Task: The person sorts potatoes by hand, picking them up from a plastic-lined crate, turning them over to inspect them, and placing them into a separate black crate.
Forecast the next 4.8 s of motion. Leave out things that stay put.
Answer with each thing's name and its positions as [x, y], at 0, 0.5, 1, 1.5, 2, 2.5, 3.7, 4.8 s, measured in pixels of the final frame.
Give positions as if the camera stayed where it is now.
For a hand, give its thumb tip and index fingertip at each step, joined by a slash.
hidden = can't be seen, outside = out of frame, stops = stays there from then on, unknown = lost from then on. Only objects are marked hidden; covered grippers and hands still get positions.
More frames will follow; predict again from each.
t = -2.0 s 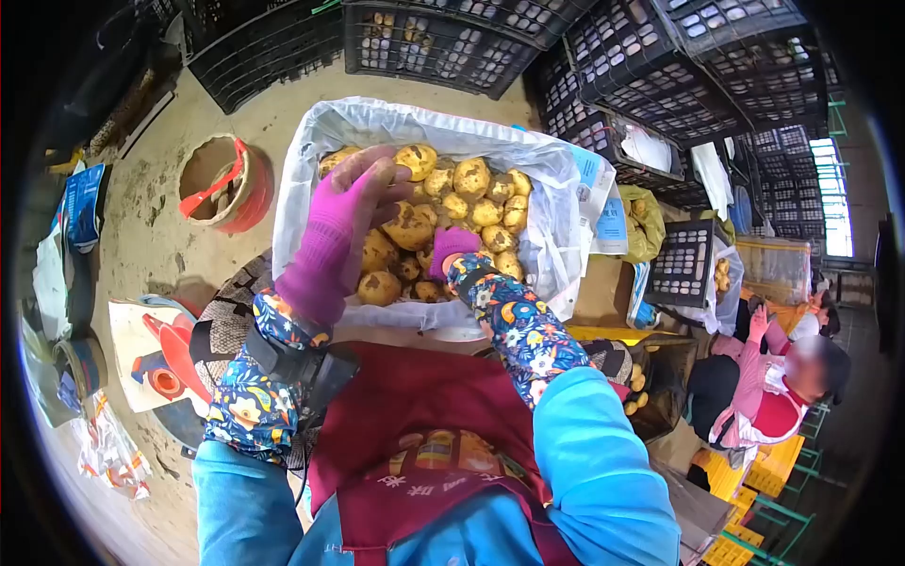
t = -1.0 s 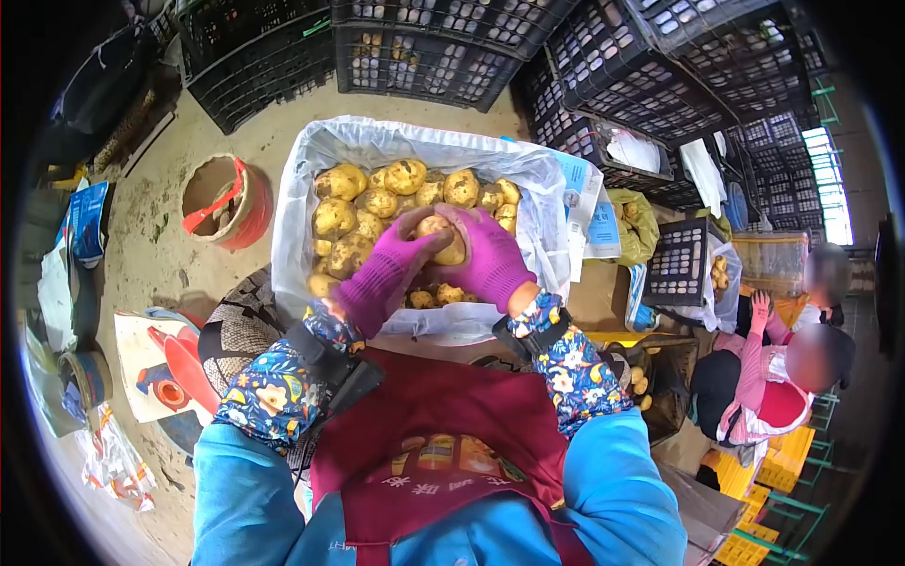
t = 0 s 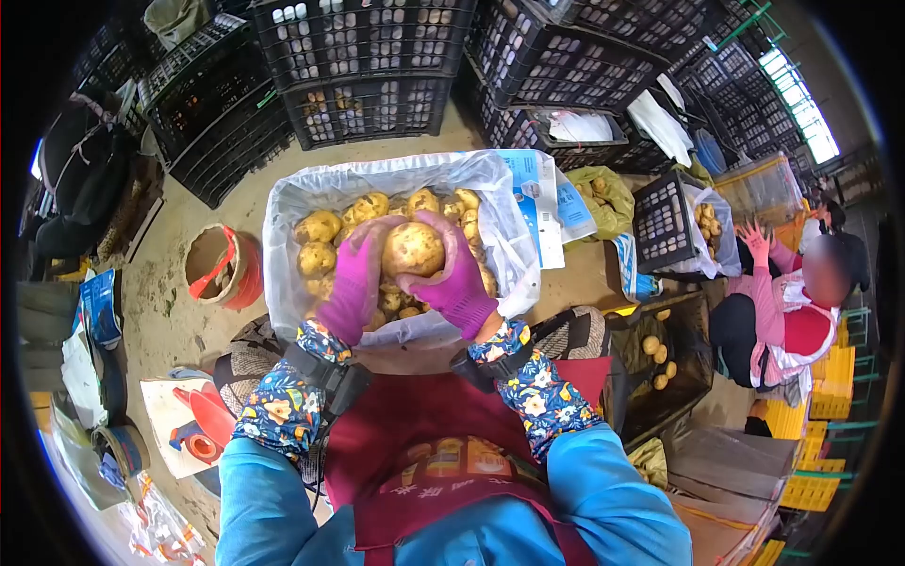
oval yellow potato: [413, 250] [662, 345] [656, 330] stops
large mud-patched potato: hidden [449, 281] [449, 281] [407, 285] [393, 252] [389, 218] [500, 202] hidden
left hand: [396, 243]/[402, 222] [402, 272]/[396, 239] [397, 270]/[390, 260] [334, 209]/[338, 204] [365, 253]/[358, 198] [383, 248]/[371, 193] [352, 206]/[353, 192] [356, 229]/[354, 214]
right hand: [400, 280]/[424, 216] [671, 349]/[672, 341] [683, 304]/[681, 298] [408, 302]/[399, 264] [395, 215]/[376, 242] [440, 195]/[433, 189] [542, 234]/[537, 186] [600, 323]/[608, 317]

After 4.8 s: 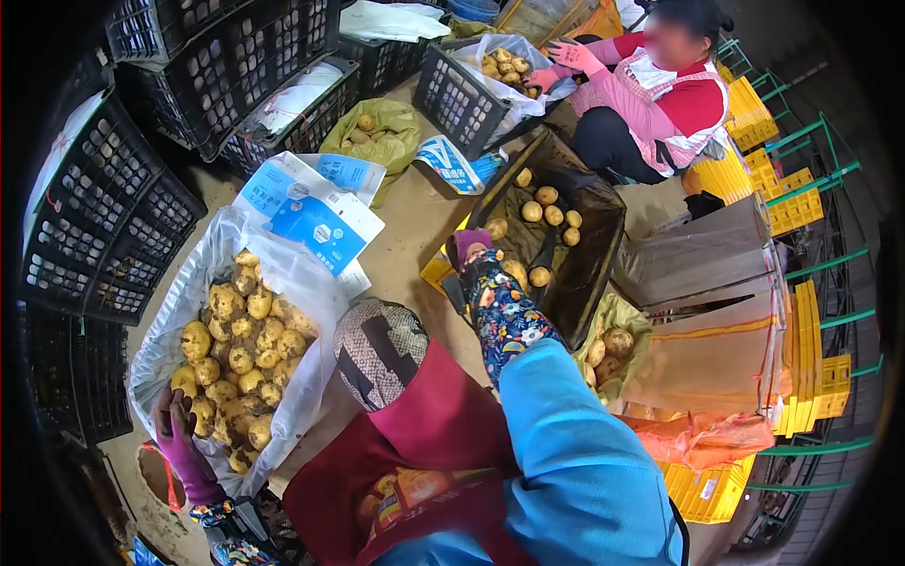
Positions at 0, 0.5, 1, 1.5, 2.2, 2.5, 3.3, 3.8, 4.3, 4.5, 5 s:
long yellow potato: [298, 320] [298, 320] [298, 320] [259, 331] [198, 348] [204, 346] [268, 219] [512, 227] [538, 236] [547, 279] hidden
left hand: [171, 405]/[165, 389] [169, 409]/[164, 391] [150, 420]/[148, 400] [142, 425]/[139, 406] [164, 419]/[158, 383] [169, 426]/[164, 383] [174, 410]/[165, 386] [376, 245]/[374, 226] [335, 189]/[337, 197] [210, 338]/[218, 341] [150, 406]/[167, 379]
right hand: [458, 246]/[461, 233] [367, 243]/[373, 228] [282, 342]/[283, 320] [317, 353]/[316, 334] [163, 385]/[152, 341] [157, 339]/[160, 331] [239, 214]/[203, 266] [549, 218]/[514, 219] [549, 251]/[534, 237] [551, 270]/[557, 263] [274, 309]/[235, 299]

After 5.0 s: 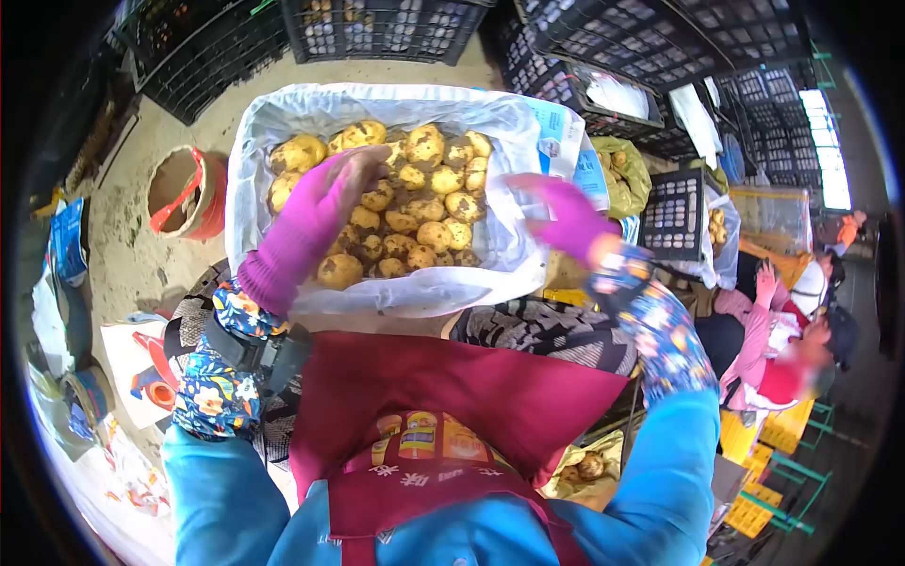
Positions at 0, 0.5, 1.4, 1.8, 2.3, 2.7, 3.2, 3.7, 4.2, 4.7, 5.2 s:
round speckled potato: hidden [413, 202] [334, 188] [390, 160] [391, 168] [382, 165] [683, 355] hidden hidden hidden hidden
pale oval potato: hidden hidden [404, 201] [422, 200] [455, 198] [497, 198] [671, 382] hidden hidden hidden hidden
left hand: [363, 157]/[386, 154] [314, 120]/[335, 112] [339, 170]/[341, 131] [383, 199]/[379, 132] [392, 211]/[388, 149] [357, 131]/[407, 109] [715, 256]/[700, 224] [341, 157]/[348, 146] [302, 126]/[326, 120] [295, 150]/[315, 137] [386, 189]/[384, 159]
right hand: [529, 229]/[506, 182] [403, 207]/[406, 194] [417, 200]/[395, 185] [416, 152]/[398, 147] [400, 153]/[405, 134] [519, 146]/[471, 140] [692, 369]/[683, 351] [667, 351]/[657, 347] [456, 173]/[470, 147] [463, 187]/[477, 159] [422, 215]/[436, 127]

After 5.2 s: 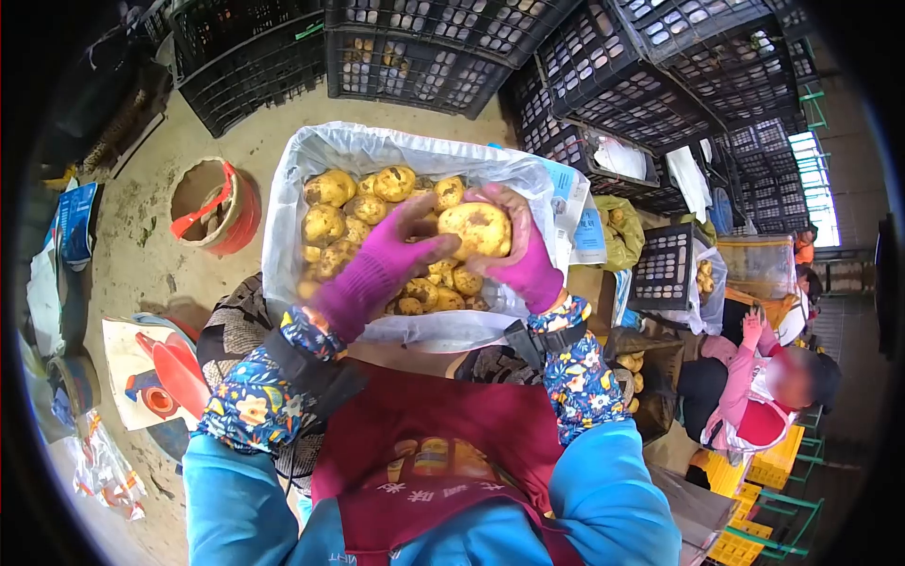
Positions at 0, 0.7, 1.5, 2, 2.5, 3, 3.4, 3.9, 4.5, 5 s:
large oval yellow potato: [474, 231] [475, 247] [472, 249] [659, 303] [665, 418] [659, 425] [674, 447] [719, 565] hidden hidden
large muddy potato: hidden hidden hidden hidden hidden hidden hidden hidden [479, 292] [464, 276]
left hand: [442, 238]/[437, 210] [443, 226]/[454, 208] [448, 270]/[468, 214] [430, 242]/[425, 182] [431, 227]/[425, 188] [436, 236]/[425, 195] [423, 233]/[419, 195] [405, 238]/[407, 198] [401, 222]/[397, 179] [407, 202]/[403, 155]
right hand: [469, 263]/[485, 189] [472, 280]/[488, 210] [507, 238]/[484, 214] [653, 327]/[679, 289] [679, 430]/[681, 409] [674, 429]/[672, 413] [690, 451]/[685, 431] [723, 565]/[729, 565] [536, 297]/[547, 255] [460, 264]/[479, 254]

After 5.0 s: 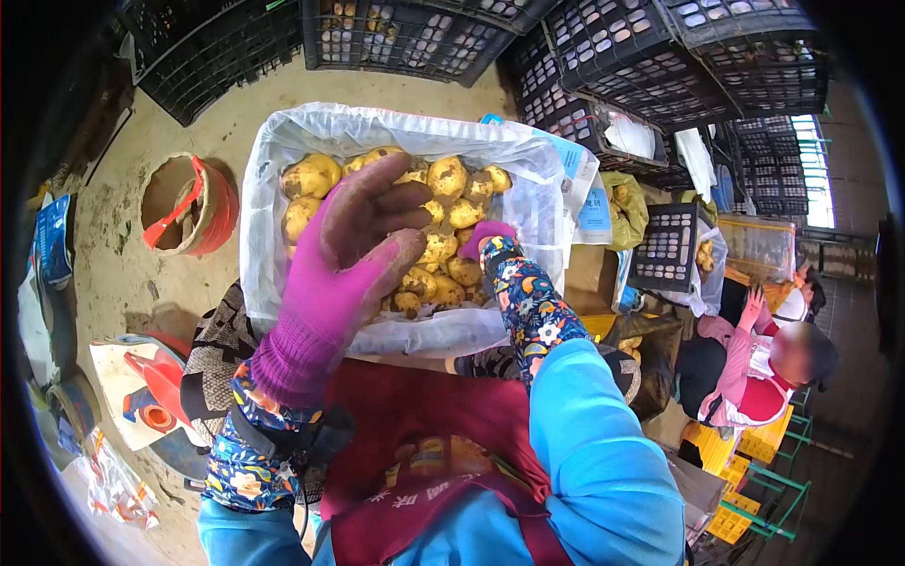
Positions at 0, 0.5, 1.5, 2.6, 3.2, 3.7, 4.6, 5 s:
large muddy potato: [465, 269] [460, 282] [485, 304] [509, 313] [684, 428] [601, 408] [598, 383] hidden
left hand: [411, 236]/[400, 162] [442, 261]/[443, 227] [457, 292]/[469, 237] [456, 272]/[461, 240] [472, 261]/[472, 230] [411, 252]/[405, 222] [598, 346]/[603, 349] [594, 342]/[606, 342]
right hand: [460, 254]/[480, 240] [446, 278]/[449, 218] [453, 308]/[492, 231] [537, 252]/[492, 212] [689, 357]/[669, 324] [616, 406]/[616, 408] [601, 368]/[597, 365] [581, 380]/[578, 378]

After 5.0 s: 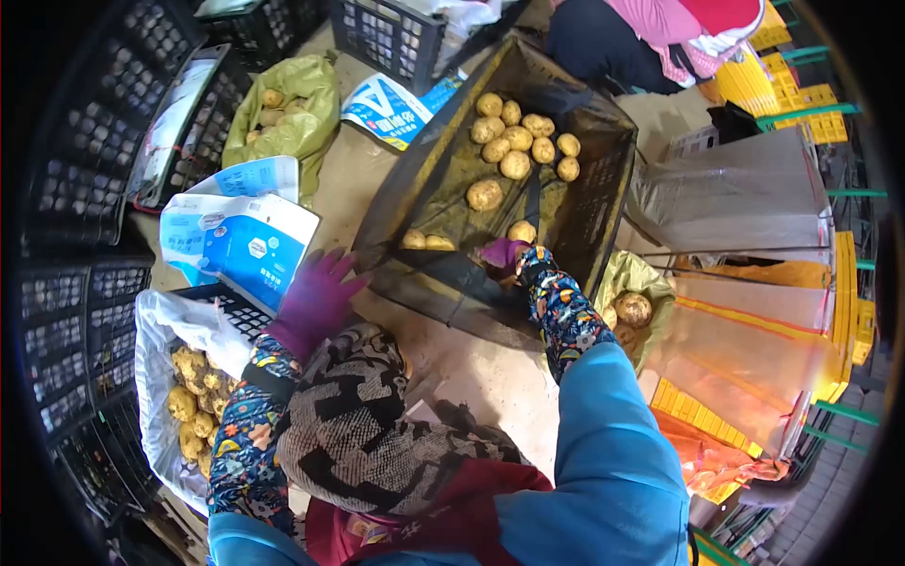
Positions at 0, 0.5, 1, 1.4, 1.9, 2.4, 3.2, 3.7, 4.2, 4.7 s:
spotted yellow potato: hidden hidden [215, 359] [194, 389] [179, 497] [169, 497] hidden hidden hidden hidden
round yellow potato: hidden hidden hidden hidden hidden hidden [200, 500] [186, 494] [174, 487] [507, 194]
left hand: [347, 301]/[359, 277] [181, 495]/[156, 480] [166, 534]/[147, 525] [164, 527]/[147, 515] [184, 509]/[171, 479] [190, 515]/[151, 498] [164, 526]/[149, 501] [157, 525]/[142, 506] [179, 497]/[162, 477] [164, 510]/[158, 490]
right hand: [476, 253]/[477, 250] [199, 233]/[205, 209] [229, 365]/[207, 354] [194, 398]/[188, 375] [178, 502]/[148, 476] [166, 492]/[154, 462] [487, 155]/[494, 149] [256, 389]/[252, 376] [193, 487]/[159, 458] [500, 211]/[499, 169]

